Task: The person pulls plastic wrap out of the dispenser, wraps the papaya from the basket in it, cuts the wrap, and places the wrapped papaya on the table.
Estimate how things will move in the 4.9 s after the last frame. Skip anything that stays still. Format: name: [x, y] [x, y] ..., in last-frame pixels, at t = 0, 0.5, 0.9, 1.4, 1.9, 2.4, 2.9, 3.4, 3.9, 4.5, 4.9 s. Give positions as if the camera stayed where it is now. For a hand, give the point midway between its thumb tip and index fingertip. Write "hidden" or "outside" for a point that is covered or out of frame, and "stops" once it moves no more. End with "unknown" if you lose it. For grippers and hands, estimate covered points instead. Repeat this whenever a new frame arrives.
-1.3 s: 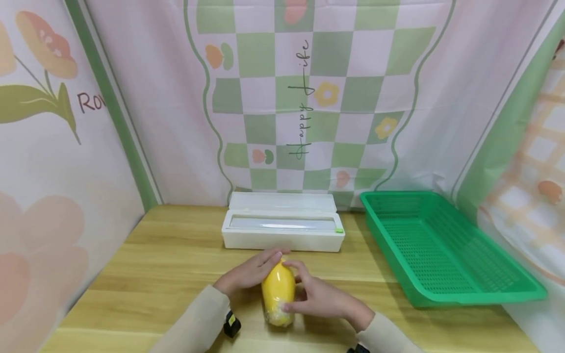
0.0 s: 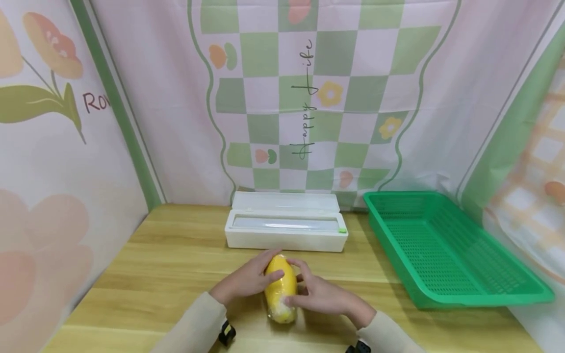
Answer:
plastic-wrapped yellow papaya: [281, 289] [281, 288] [280, 288] [284, 282] [289, 275] [291, 274] [293, 274] stops
left hand: [295, 257] [296, 272] [293, 276] [294, 271] [292, 268] [296, 270] stops
right hand: [298, 277] [298, 276] [309, 266] [306, 280] [315, 266] [318, 261] stops

